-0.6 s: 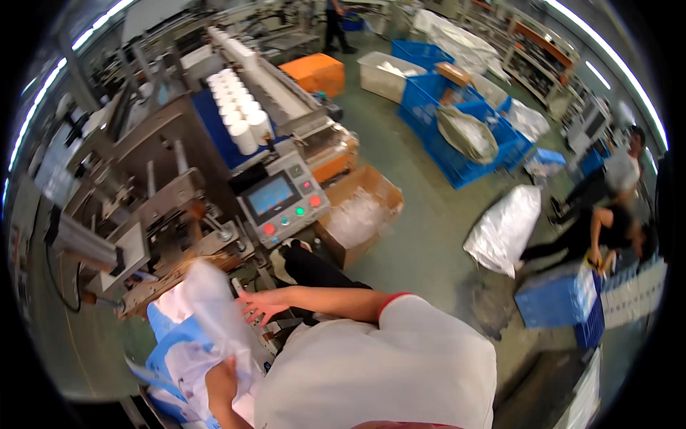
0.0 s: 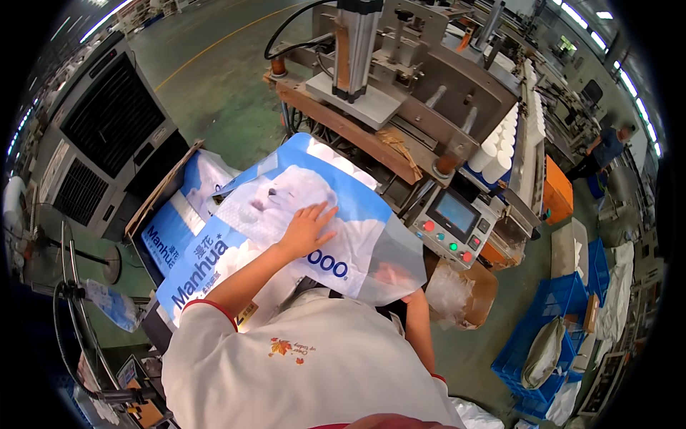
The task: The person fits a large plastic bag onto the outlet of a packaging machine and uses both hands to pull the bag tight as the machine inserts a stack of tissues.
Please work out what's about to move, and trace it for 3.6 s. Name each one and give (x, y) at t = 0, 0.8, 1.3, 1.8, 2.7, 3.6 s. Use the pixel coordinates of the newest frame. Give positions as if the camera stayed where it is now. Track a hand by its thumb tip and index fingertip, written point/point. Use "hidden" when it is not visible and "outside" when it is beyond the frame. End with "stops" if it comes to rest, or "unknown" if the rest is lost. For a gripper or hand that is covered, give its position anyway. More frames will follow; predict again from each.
blue and white printed plastic bag: (295, 220) (289, 238) (268, 257) (274, 242) (264, 253) (279, 240)
clear plastic offcut strip: hidden (338, 169) (344, 170) (399, 240) hidden hidden
left hand: (333, 237)/(336, 213) (289, 263)/(277, 239) (271, 288)/(249, 276) (273, 265)/(256, 251) (274, 275)/(256, 261) (307, 197)/(307, 183)
right hand: (392, 268)/(380, 267) (381, 272)/(380, 267) (344, 205)/(353, 193) (438, 280)/(431, 281) (353, 237)/(361, 239) (341, 213)/(334, 210)

